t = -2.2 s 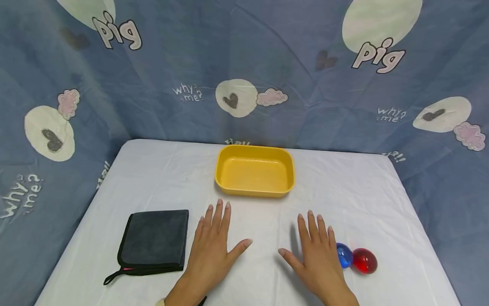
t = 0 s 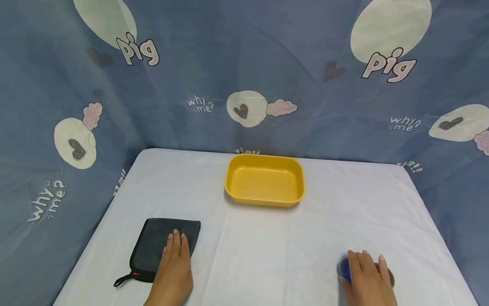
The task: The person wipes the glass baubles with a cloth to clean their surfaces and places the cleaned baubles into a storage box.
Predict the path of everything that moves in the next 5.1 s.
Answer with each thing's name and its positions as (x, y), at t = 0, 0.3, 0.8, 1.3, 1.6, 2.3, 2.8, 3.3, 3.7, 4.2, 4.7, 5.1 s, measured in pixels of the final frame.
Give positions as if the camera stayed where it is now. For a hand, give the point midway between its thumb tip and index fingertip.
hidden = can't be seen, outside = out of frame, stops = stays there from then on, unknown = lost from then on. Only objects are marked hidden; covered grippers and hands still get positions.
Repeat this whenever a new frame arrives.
dark gray cloth: (160, 247) (165, 247) (218, 246) (238, 252) (247, 248) (247, 231) (243, 227) (244, 228) (247, 231) (245, 230) (244, 231) (241, 228)
blue glass ball: (345, 269) (341, 268) (327, 267) (300, 261) (275, 250) (271, 238) (258, 237) (249, 243) (254, 243) (249, 245) (250, 242) (243, 242)
left hand: (177, 250) (181, 243) (207, 241) (220, 238) (230, 235) (240, 218) (245, 220) (242, 219) (245, 222) (242, 219) stops
right hand: (335, 266) (333, 266) (318, 267) (288, 251) (266, 237) (265, 221) (251, 223) (245, 236) (249, 238) (244, 238) (248, 229) (246, 235)

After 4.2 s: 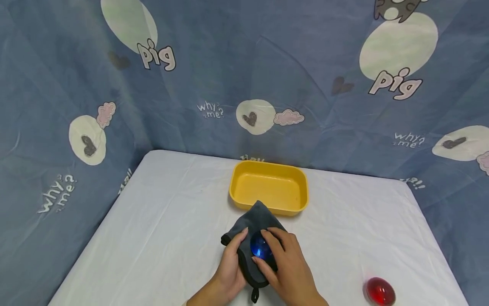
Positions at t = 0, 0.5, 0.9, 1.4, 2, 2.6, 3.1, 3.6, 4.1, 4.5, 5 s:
right hand: (249, 243) (253, 234) (252, 240) (257, 235) (250, 238) (256, 234) (254, 242) (257, 240) (257, 243) (252, 244) (260, 244)

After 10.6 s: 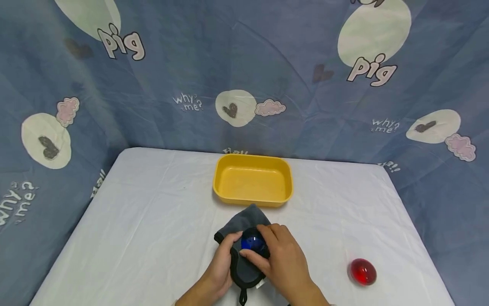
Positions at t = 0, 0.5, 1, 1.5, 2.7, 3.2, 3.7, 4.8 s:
left hand: (242, 231) (236, 228) (238, 227) (238, 228) (236, 228) (237, 229) (232, 225) (232, 223)

